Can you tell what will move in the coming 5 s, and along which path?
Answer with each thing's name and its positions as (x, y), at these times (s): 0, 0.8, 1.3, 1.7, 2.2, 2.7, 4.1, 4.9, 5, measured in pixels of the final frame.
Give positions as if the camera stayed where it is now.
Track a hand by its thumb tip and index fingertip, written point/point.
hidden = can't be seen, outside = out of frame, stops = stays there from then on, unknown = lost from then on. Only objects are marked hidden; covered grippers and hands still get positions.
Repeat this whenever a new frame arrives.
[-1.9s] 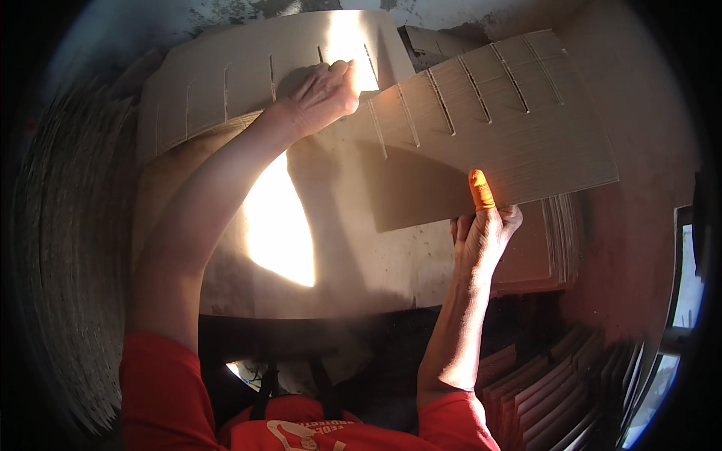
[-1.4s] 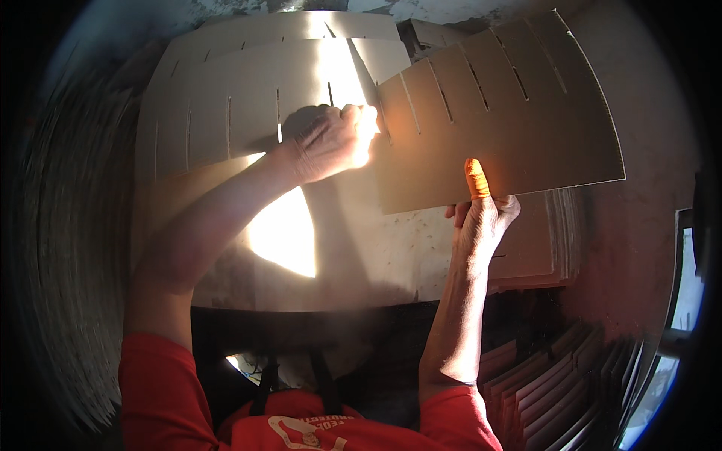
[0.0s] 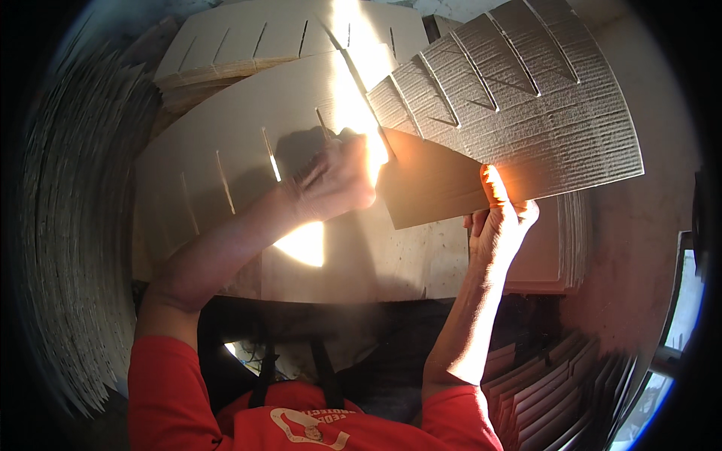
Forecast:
short slotted cardboard sheet: (502, 122) (496, 122) (498, 119) (502, 130) (492, 130) (495, 124) (491, 127) (483, 121) (496, 136)
long slotted cardboard strip: (271, 152) (265, 167) (284, 179) (304, 186) (317, 184) (313, 194) hidden hidden hidden
long slotted cardboard strip: (282, 34) (282, 34) (282, 34) (282, 34) (305, 34) (291, 62) (365, 194) (364, 230) hidden
long slotted cardboard strip: hidden hidden hidden hidden hidden hidden (310, 33) (297, 93) (314, 126)
left hand: (355, 178)/(360, 160) (349, 191)/(351, 178) (362, 225)/(366, 216) (402, 115)/(386, 85) (355, 60)/(357, 58) (353, 83)/(355, 98) (377, 57)/(379, 51) (367, 123)/(374, 128) (379, 158)/(392, 152)
right hand: (492, 169)/(487, 183) (482, 170)/(482, 183) (480, 166)/(477, 182) (474, 168)/(473, 186) (469, 166)/(463, 181) (468, 164)/(465, 183) (461, 167)/(457, 179) (471, 165)/(468, 174) (480, 166)/(476, 170)

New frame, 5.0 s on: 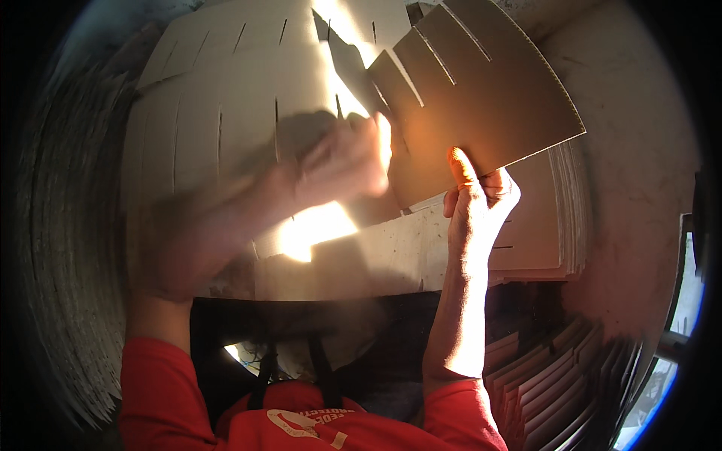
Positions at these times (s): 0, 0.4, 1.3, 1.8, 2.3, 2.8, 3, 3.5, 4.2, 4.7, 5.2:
short slotted cardboard sheet: (463, 107) (453, 101) (453, 97) (453, 96) (473, 105) (462, 99) (464, 101) (462, 99) (468, 98) (479, 99) (473, 94)
long slotted cardboard strip: (271, 124) (287, 188) (290, 179) (290, 185) hidden hidden hidden hidden hidden hidden hidden
long slotted cardboard strip: (271, 25) (271, 25) (259, 38) (248, 59) (290, 118) (300, 176) (311, 177) (305, 174) (348, 177) (360, 220) hidden
long slotted cardboard strip: hidden hidden hidden hidden (274, 20) (257, 35) (255, 37) (251, 33) (277, 48) (296, 88) (323, 160)
left hand: (342, 147)/(355, 140) (357, 79)/(346, 33) (330, 32)/(337, 29) (342, 52)/(339, 54) (369, 176)/(367, 172) (316, 52)/(317, 34) (309, 48)/(311, 49) (328, 21)/(342, 7) (370, 30)/(362, 35) (391, 117)/(390, 113) (379, 68)/(354, 39)
right hand: (448, 142)/(445, 147) (441, 149)/(440, 156) (437, 145)/(445, 179) (432, 145)/(439, 173) (458, 146)/(459, 150) (461, 148)/(463, 150) (462, 150)/(463, 151) (456, 152)/(456, 154) (452, 155)/(462, 176) (481, 154)/(486, 154) (483, 154)/(487, 154)

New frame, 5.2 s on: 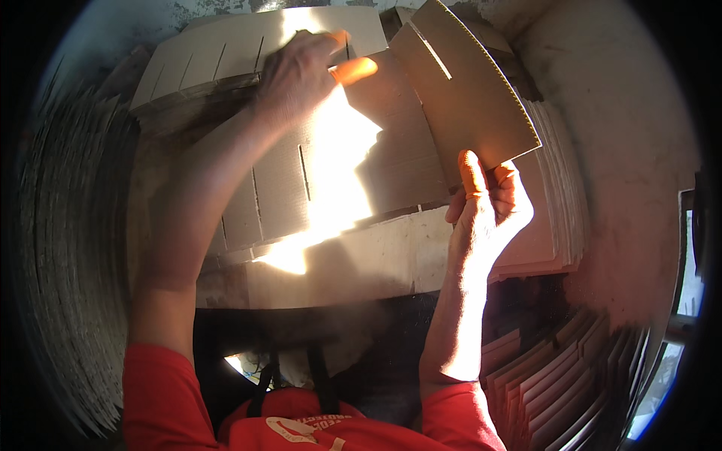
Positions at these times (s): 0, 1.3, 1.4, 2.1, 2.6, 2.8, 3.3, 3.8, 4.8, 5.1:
short slotted cardboard sheet: (457, 96) (429, 90) (427, 89) (436, 86) (423, 175) (422, 175) (392, 186) (400, 171) (426, 182) (426, 182)
long slotted cardboard strip: hidden hidden hidden hidden (293, 271) (280, 243) (240, 256) (257, 235) (287, 246) (290, 246)
long slotted cardboard strip: hidden hidden hidden hidden (273, 272) (257, 254) (206, 259) (239, 214) (253, 256) (260, 254)
long slotted cardboard strip: hidden hidden hidden hidden (265, 253) (253, 239) (200, 237) (231, 191) (240, 243) (245, 240)
long slotted cardboard strip: hidden hidden hidden hidden (255, 242) (244, 229) (191, 222) (220, 175) (240, 200) (243, 199)
long slotted cardboard strip: (302, 163) (279, 170) (279, 169) (247, 220) (228, 256) (219, 242) (169, 229) (202, 167) (237, 166) (239, 164)
long slotted cardboard strip: (254, 47) (232, 51) (232, 51) (241, 149) (205, 235) (199, 228) (152, 225) (188, 159) (217, 149) (217, 147)
left hand: (367, 75)/(343, 48) (303, 20)/outside (302, 19)/outside (363, 180)/(386, 145) (228, 297)/(207, 243) (197, 265)/(192, 234) (163, 294)/(131, 246) (106, 304)/(91, 297) (95, 221)/(117, 188) (91, 203)/(111, 180)
right hand: (469, 155)/(473, 154) (436, 161)/(439, 163) (434, 163)/(436, 163) (417, 173)/(484, 125) (448, 163)/(472, 85) (436, 100)/(434, 90) (312, 143)/(360, 94) (381, 293)/(373, 257) (511, 226)/(523, 204) (529, 212)/(548, 192)

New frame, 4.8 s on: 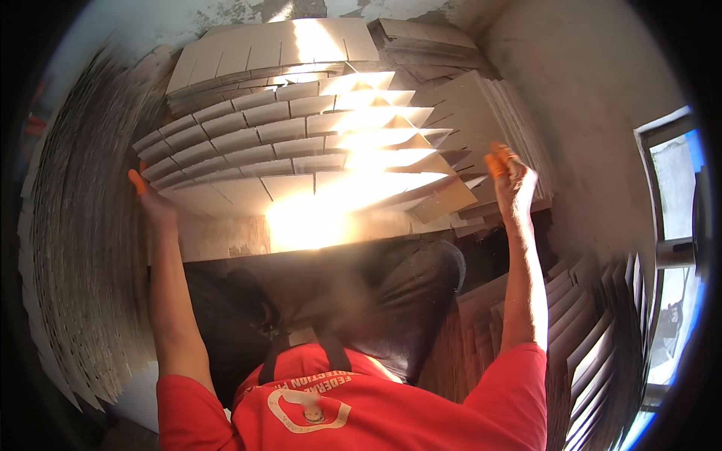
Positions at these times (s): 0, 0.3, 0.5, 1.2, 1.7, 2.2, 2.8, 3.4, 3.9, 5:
long slotted cardboard strip: (310, 194) (313, 194) (321, 194) (321, 194) (314, 216) (304, 236) stops
long slotted cardboard strip: (305, 166) (309, 166) (309, 170) (309, 170) (309, 170) (295, 186) (294, 194) stops
long slotted cardboard strip: (301, 148) (304, 148) (322, 146) (322, 146) (322, 146) (322, 146) (290, 155) (277, 157) stops
long slotted cardboard strip: (290, 110) (289, 112) (276, 113) stops
long slotted cardboard strip: (282, 94) (282, 92) (269, 103) (269, 103) (269, 103) (269, 103) (269, 103) (246, 99) (238, 102) (280, 94)
short slotted cardboard sheet: (465, 135) (465, 135) (466, 131) (520, 111) (460, 123) (455, 134) (420, 137) (392, 120) (370, 126) (380, 157)
left hand: (128, 174)/(150, 151) (126, 159)/(145, 144) (134, 145)/(129, 133) (328, 169)/(326, 127) (322, 191)/(326, 182) (335, 200)/(330, 189) (326, 154)/(328, 147) (284, 86)/(290, 72) (287, 87)/(289, 77) (390, 175)/(393, 137)
right hand: (486, 162)/(492, 145) (503, 167)/(516, 149) (510, 163)/(525, 150) (574, 120)/(587, 77) (536, 132)/(531, 72) (523, 139)/(518, 81) (492, 146)/(484, 90) (477, 157)/(468, 97) (443, 161)/(421, 104) (507, 170)/(523, 155)

